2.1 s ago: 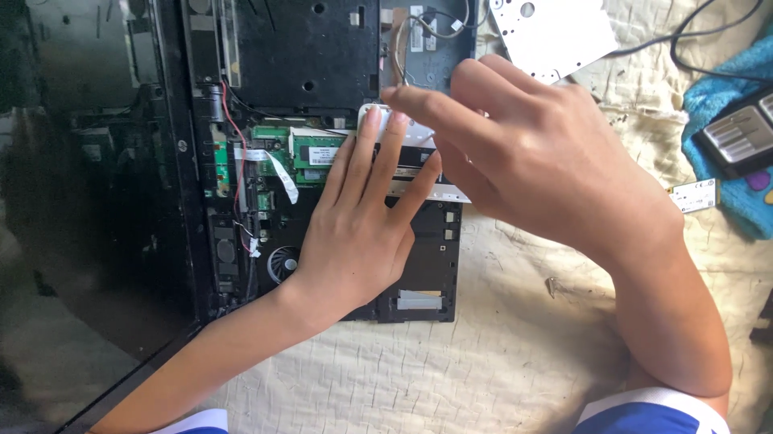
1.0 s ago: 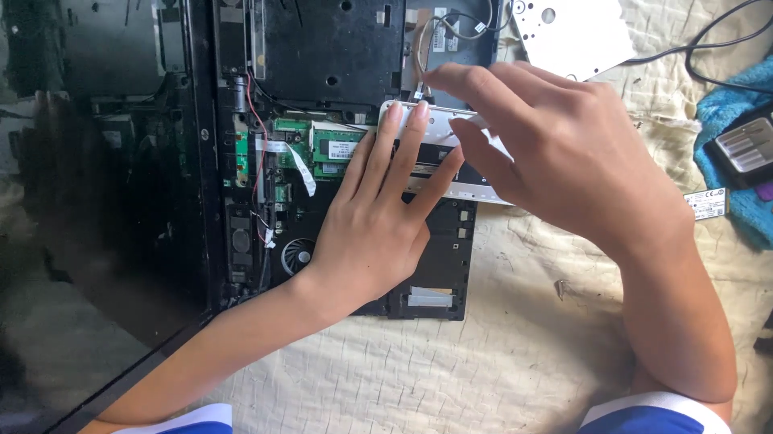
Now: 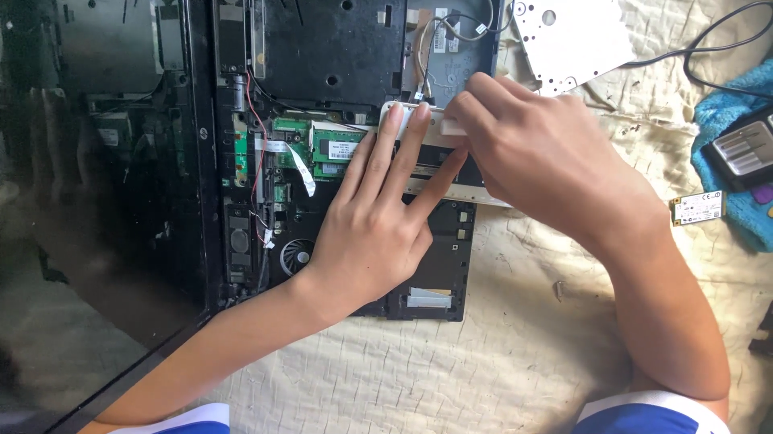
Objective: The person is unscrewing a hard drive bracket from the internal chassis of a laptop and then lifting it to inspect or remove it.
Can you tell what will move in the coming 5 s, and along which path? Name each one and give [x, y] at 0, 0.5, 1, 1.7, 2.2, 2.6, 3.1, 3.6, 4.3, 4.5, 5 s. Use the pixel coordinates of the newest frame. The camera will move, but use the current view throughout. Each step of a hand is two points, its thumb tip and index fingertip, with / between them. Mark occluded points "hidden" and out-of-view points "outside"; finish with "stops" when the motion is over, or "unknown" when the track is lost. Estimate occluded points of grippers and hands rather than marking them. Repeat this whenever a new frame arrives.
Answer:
small white screwdriver: [454, 125] [631, 88] [678, 84] [729, 39] [713, 56] [649, 74] [516, 100] [496, 96] [463, 118] [481, 117] [463, 125]
right hand: [477, 129]/[479, 128] [607, 96]/[620, 98] [669, 113]/[669, 124] [689, 43]/[704, 69] [682, 44]/[688, 52] [610, 92]/[603, 60] [494, 86]/[489, 84] [487, 89]/[481, 87] [477, 90]/[444, 73] [481, 97]/[439, 66] [454, 98]/[469, 93]

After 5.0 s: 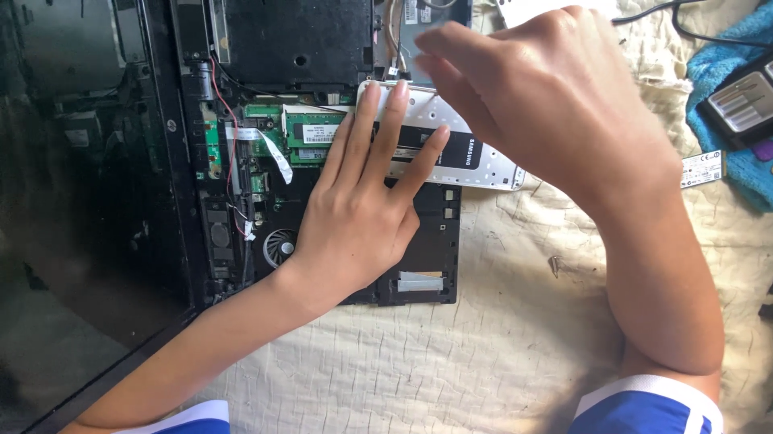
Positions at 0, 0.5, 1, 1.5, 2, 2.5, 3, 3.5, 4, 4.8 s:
small white screwdriver: [435, 94] [432, 97] [434, 97] [449, 80] [466, 76] [455, 79] [453, 76] [455, 82] [458, 82] [475, 69]
right hand: [422, 65]/[438, 60] [446, 61]/[403, 46] [434, 80]/[398, 49] [440, 71]/[420, 53] [421, 67]/[440, 48] [456, 68]/[423, 48] [433, 72]/[464, 68] [443, 74]/[424, 40] [446, 66]/[438, 63] [459, 77]/[451, 54]

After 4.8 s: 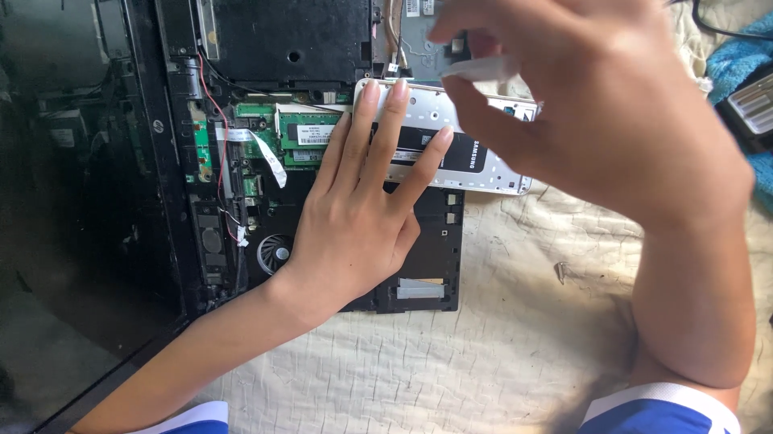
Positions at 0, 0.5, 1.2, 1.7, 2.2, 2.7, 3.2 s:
small white screwdriver: [481, 69] [444, 84] [471, 71] [463, 95] [432, 101] [444, 108] [699, 26]
right hand: [463, 77]/[455, 53] [452, 81]/[462, 84] [528, 67]/[490, 68] [500, 71]/[481, 88] [438, 73]/[466, 102] [479, 66]/[467, 88] [675, 57]/[678, 67]

